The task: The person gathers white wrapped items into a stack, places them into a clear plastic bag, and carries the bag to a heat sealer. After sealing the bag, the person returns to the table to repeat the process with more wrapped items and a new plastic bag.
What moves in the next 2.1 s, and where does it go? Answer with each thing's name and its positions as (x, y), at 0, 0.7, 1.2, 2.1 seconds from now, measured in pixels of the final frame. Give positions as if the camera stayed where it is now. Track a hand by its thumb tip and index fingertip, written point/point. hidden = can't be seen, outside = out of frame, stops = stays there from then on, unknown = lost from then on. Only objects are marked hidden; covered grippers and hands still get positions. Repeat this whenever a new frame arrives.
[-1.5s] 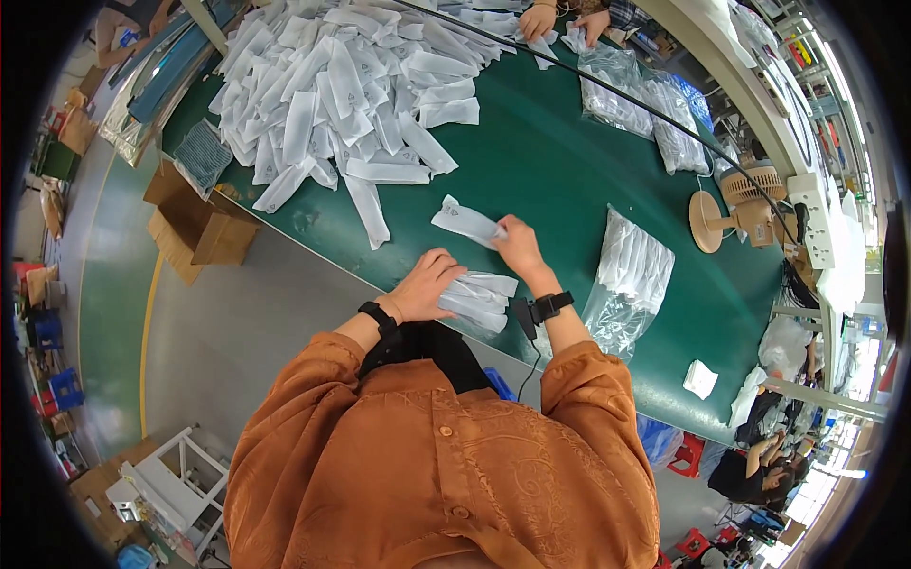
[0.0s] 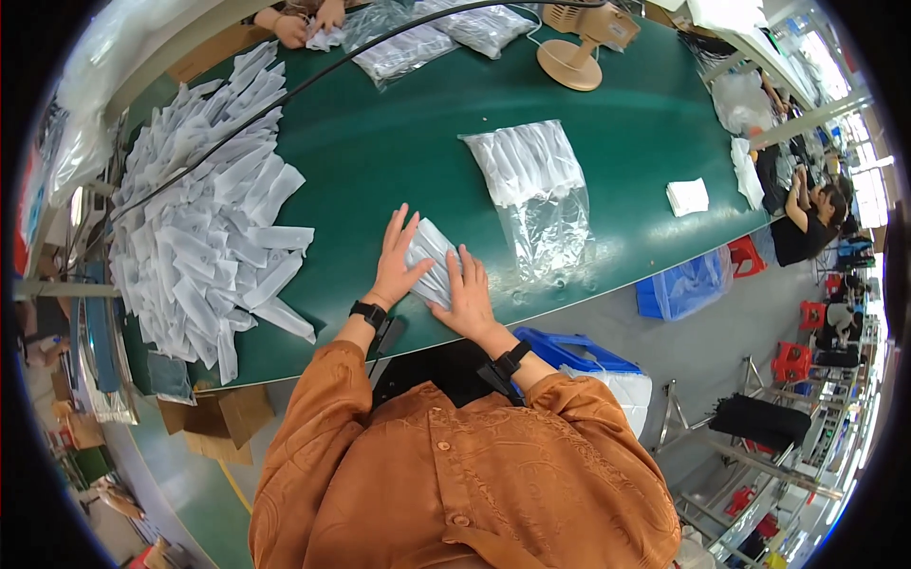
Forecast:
stack of white wrapped items: (433, 265) (456, 265) (599, 293) (586, 217)
clear plastic bag of wrapped items: (535, 196) (535, 196) (550, 178) (576, 189)
left hand: (431, 249)/(421, 214) (444, 257)/(456, 234) (552, 247)/(557, 231) (594, 269)/(600, 264)
right hand: (435, 302)/(454, 251) (455, 298)/(453, 257) (588, 324)/(612, 294) (580, 221)/(601, 204)

